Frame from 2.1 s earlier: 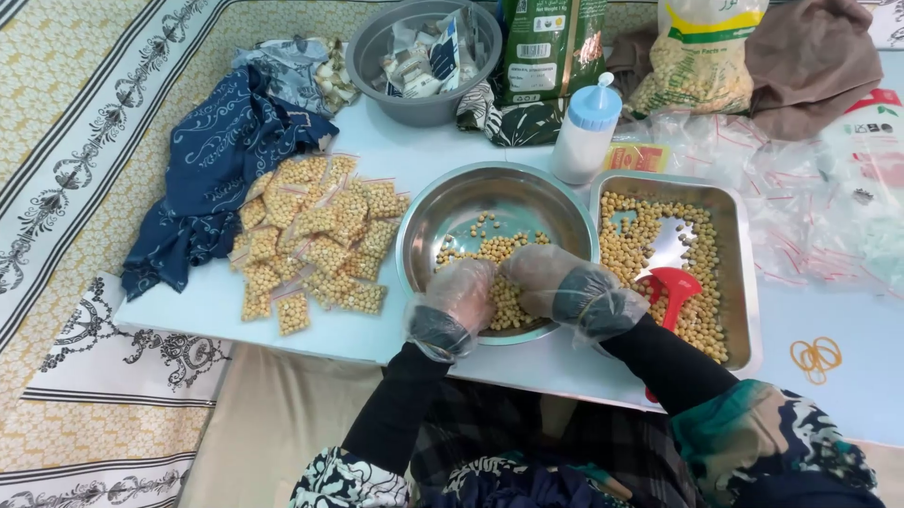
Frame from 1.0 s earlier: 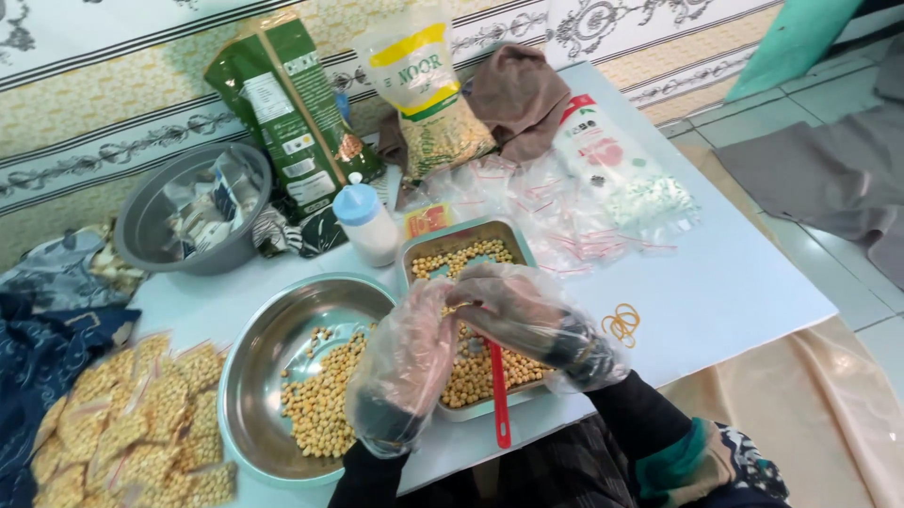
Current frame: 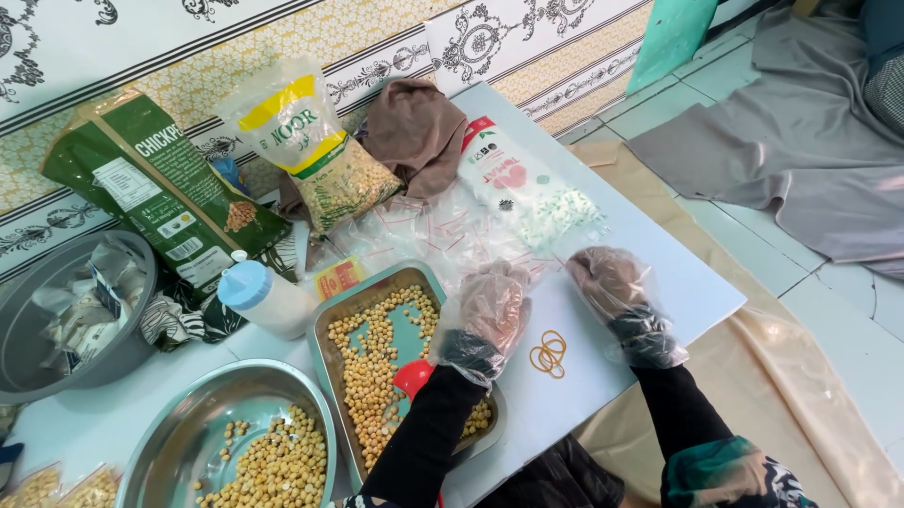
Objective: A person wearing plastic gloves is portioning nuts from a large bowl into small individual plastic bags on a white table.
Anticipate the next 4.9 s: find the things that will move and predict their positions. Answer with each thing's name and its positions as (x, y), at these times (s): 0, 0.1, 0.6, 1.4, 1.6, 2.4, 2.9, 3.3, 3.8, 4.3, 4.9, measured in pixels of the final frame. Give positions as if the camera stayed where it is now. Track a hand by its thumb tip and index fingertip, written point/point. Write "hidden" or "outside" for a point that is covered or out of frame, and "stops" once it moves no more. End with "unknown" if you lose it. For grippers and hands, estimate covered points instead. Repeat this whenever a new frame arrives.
small clear zip bag: hidden (557, 267) (364, 421) outside outside outside outside outside outside outside outside
left hand: (529, 299)/(522, 285) (539, 301)/(523, 277) (399, 428)/(337, 388) outside outside outside outside outside outside outside outside
right hand: (575, 255)/(571, 261) (560, 270)/(561, 269) (380, 433)/(386, 431) outside outside outside outside outside outside outside outside

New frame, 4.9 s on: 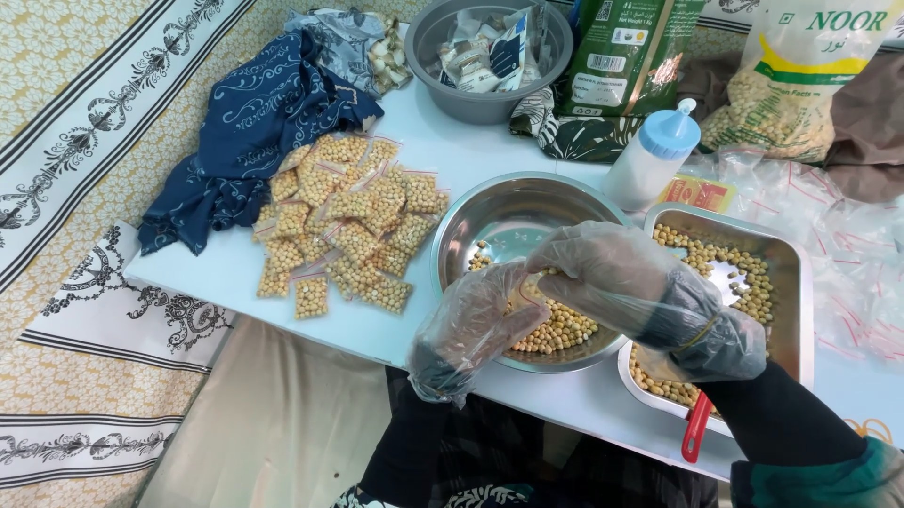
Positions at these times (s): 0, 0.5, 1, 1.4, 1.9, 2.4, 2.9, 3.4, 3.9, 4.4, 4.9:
left hand: (541, 316)/(541, 272) (542, 315)/(543, 267) (555, 317)/(533, 258) (553, 319)/(534, 263) (551, 319)/(549, 269) (545, 323)/(536, 268) (546, 317)/(527, 268) (551, 332)/(539, 276) (553, 329)/(551, 268) (556, 319)/(558, 269) (540, 316)/(547, 272)
right hand: (541, 287)/(525, 271) (547, 282)/(524, 269) (567, 322)/(562, 302) (557, 320)/(563, 315) (549, 286)/(543, 270) (565, 304)/(567, 282) (566, 309)/(566, 310) (546, 283)/(527, 266) (545, 297)/(530, 271) (543, 286)/(538, 254) (563, 290)/(554, 258)

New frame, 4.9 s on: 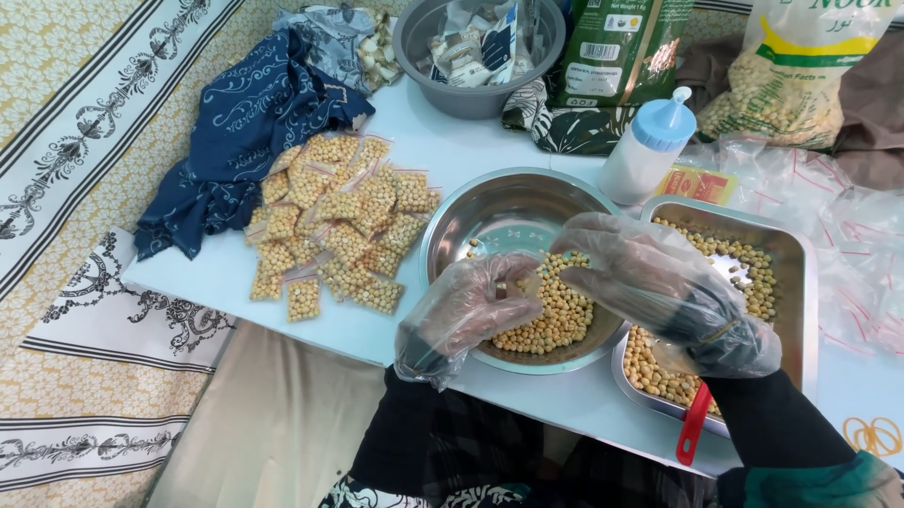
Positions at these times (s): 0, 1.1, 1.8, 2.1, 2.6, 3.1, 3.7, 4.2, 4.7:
small clear zip bag: (523, 284) (518, 287) (529, 288) (537, 277) (553, 256) (586, 230) (578, 235) (573, 255) (576, 254)
left hand: (528, 310)/(536, 266) (535, 315)/(533, 290) (544, 310)/(537, 296) (537, 297)/(542, 256) (554, 287)/(552, 220) (598, 259)/(596, 208) (585, 248)/(586, 224) (577, 238)/(573, 236) (581, 232)/(565, 233)
right hand: (549, 283)/(542, 251) (537, 280)/(518, 263) (537, 286)/(539, 260) (564, 256)/(567, 225) (555, 278)/(562, 274) (577, 254)/(580, 253) (581, 244)/(576, 239) (587, 232)/(585, 228) (586, 235)/(589, 235)

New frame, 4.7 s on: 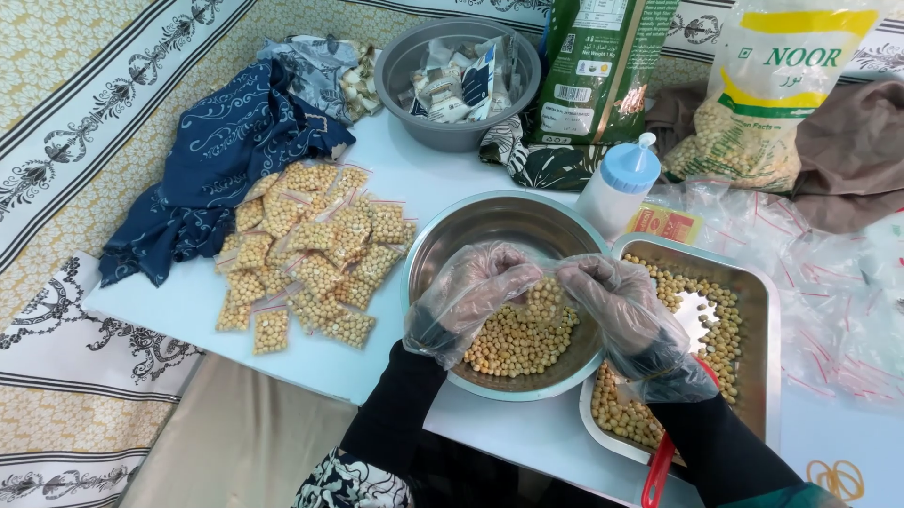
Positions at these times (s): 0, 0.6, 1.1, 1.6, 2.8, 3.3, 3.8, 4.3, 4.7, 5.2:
small clear zip bag: (544, 294) (544, 296) (543, 297) (547, 294) (562, 271) (554, 276) (547, 280) (553, 291) (555, 288) (512, 269)
left hand: (547, 273)/(532, 273) (543, 273)/(535, 281) (550, 276)/(538, 284) (546, 265)/(530, 281) (547, 292)/(542, 290) (468, 257)/(539, 268) (535, 265)/(541, 274) (562, 294)/(550, 297) (559, 296)/(541, 305) (484, 296)/(487, 287)
right hand: (555, 274)/(558, 273) (560, 277)/(553, 277) (556, 275)/(550, 277) (562, 269)/(562, 277) (538, 284)/(540, 271) (559, 289)/(554, 264) (570, 270)/(562, 245) (557, 277)/(553, 271) (552, 283)/(553, 268) (489, 287)/(500, 276)

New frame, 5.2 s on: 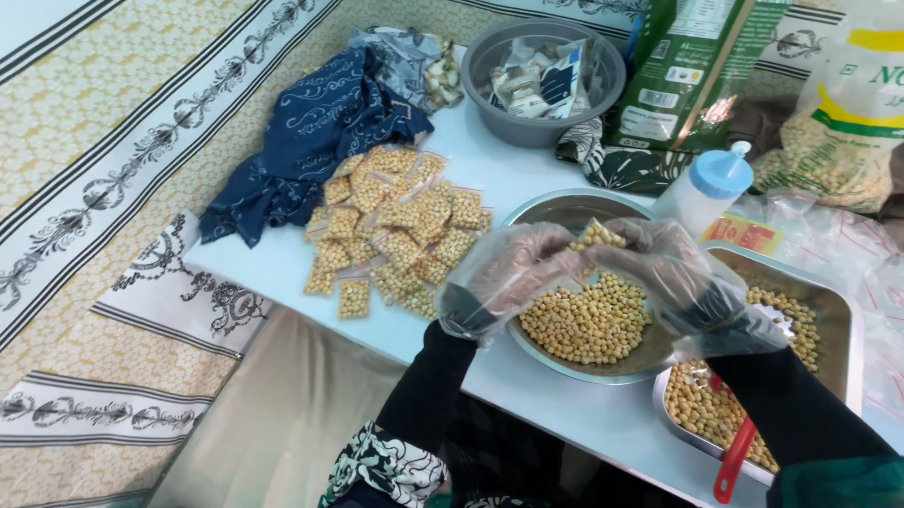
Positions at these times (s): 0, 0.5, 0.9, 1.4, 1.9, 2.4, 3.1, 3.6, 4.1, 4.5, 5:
small clear zip bag: (593, 243) (437, 203) (447, 204) stops
small clear zip bag: hidden hidden hidden hidden hidden hidden outside outside (719, 346) (638, 328) (629, 331)
left hand: (576, 256)/(574, 251) (417, 246)/(412, 217) (439, 238)/(430, 207) (651, 296)/(657, 243) (903, 416)/outside outside (897, 404)/(903, 368) outside (727, 406)/(723, 312) (657, 385)/(648, 293) (651, 362)/(641, 289)
right hand: (576, 252)/(584, 246) (429, 201)/(435, 187) (470, 192)/(472, 163) (706, 310)/(693, 272) outside outside outside outside (711, 389)/(728, 345) (645, 373)/(648, 331) (638, 349)/(631, 337)

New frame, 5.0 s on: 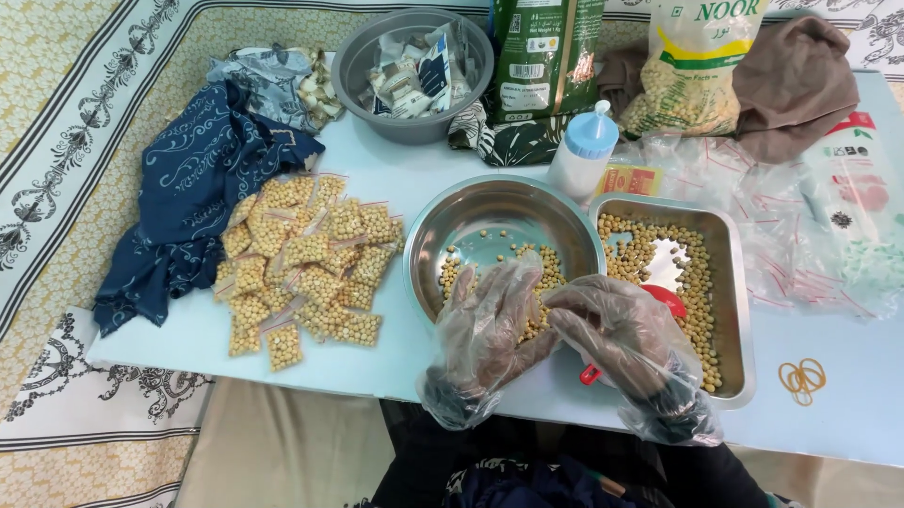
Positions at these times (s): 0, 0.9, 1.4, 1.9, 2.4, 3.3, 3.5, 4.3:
left hand: (567, 324)/(541, 259) (564, 325)/(544, 267) (562, 326)/(545, 269) (568, 321)/(546, 271) (568, 320)/(546, 269) (571, 340)/(536, 285) (573, 338)/(551, 304) (546, 315)/(534, 321)
right hand: (552, 316)/(546, 304) (548, 310)/(546, 304) (544, 310)/(545, 307) (553, 305)/(555, 302) (554, 308)/(552, 306) (566, 301)/(559, 296) (566, 304)/(557, 299) (555, 312)/(555, 308)

